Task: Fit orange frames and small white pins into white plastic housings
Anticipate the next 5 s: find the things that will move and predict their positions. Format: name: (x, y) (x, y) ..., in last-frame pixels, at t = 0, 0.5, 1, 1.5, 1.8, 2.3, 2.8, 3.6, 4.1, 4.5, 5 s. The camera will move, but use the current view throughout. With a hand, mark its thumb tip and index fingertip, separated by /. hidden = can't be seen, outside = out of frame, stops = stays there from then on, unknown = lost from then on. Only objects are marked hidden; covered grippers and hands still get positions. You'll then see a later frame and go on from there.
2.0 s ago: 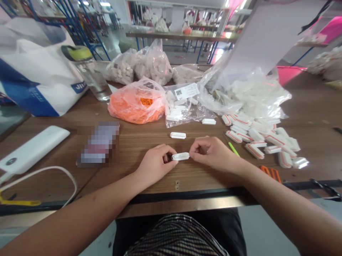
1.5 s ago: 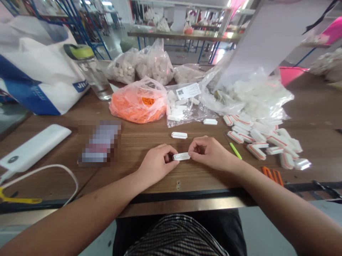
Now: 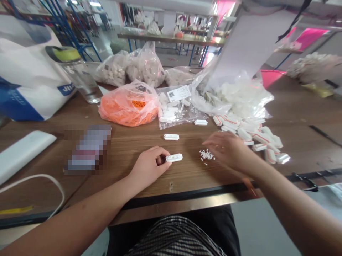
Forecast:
green-handled pick tool: (221, 151) (220, 151) (199, 134) (199, 139) (256, 126) (256, 127) (256, 117) (196, 144) (195, 146) (192, 151) (193, 147)
right hand: (210, 146)/(202, 147) (225, 146)/(224, 151) (187, 135)/(184, 138) (186, 136)/(182, 145) (238, 117)/(227, 131) (244, 135)/(246, 133) (250, 109)/(231, 121) (183, 140)/(182, 152) (182, 143)/(181, 155) (179, 147)/(179, 160) (180, 145)/(179, 158)

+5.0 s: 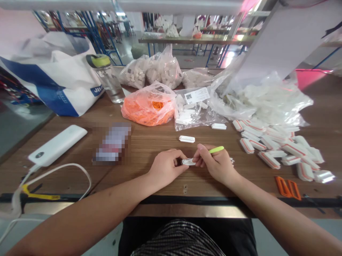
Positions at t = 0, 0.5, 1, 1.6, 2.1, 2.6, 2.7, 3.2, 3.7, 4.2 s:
green-handled pick tool: (213, 151) (214, 153) (214, 155) (216, 159) (214, 158) (216, 156) (217, 156) (215, 155) (215, 156) (217, 161)
right hand: (198, 147)/(195, 160) (199, 148)/(196, 161) (198, 149)/(195, 163) (198, 154)/(196, 167) (198, 152)/(196, 166) (200, 149)/(197, 164) (201, 149)/(197, 164) (199, 150)/(197, 165) (200, 150)/(197, 164) (200, 154)/(197, 167)

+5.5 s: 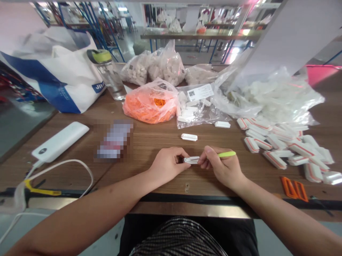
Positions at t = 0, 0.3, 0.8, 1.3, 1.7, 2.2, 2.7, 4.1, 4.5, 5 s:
green-handled pick tool: (222, 155) (222, 155) (218, 156) (221, 154) (222, 154) (217, 161) (224, 155) stops

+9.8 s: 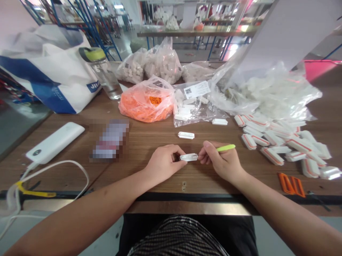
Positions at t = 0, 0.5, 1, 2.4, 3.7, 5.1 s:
green-handled pick tool: (221, 149) (220, 148) (217, 158) (217, 158) (219, 151) (219, 154)
right hand: (204, 142)/(201, 158) (204, 142)/(201, 158) (202, 151)/(202, 165) (202, 151)/(201, 164) (202, 145)/(199, 158) (202, 147)/(201, 160)

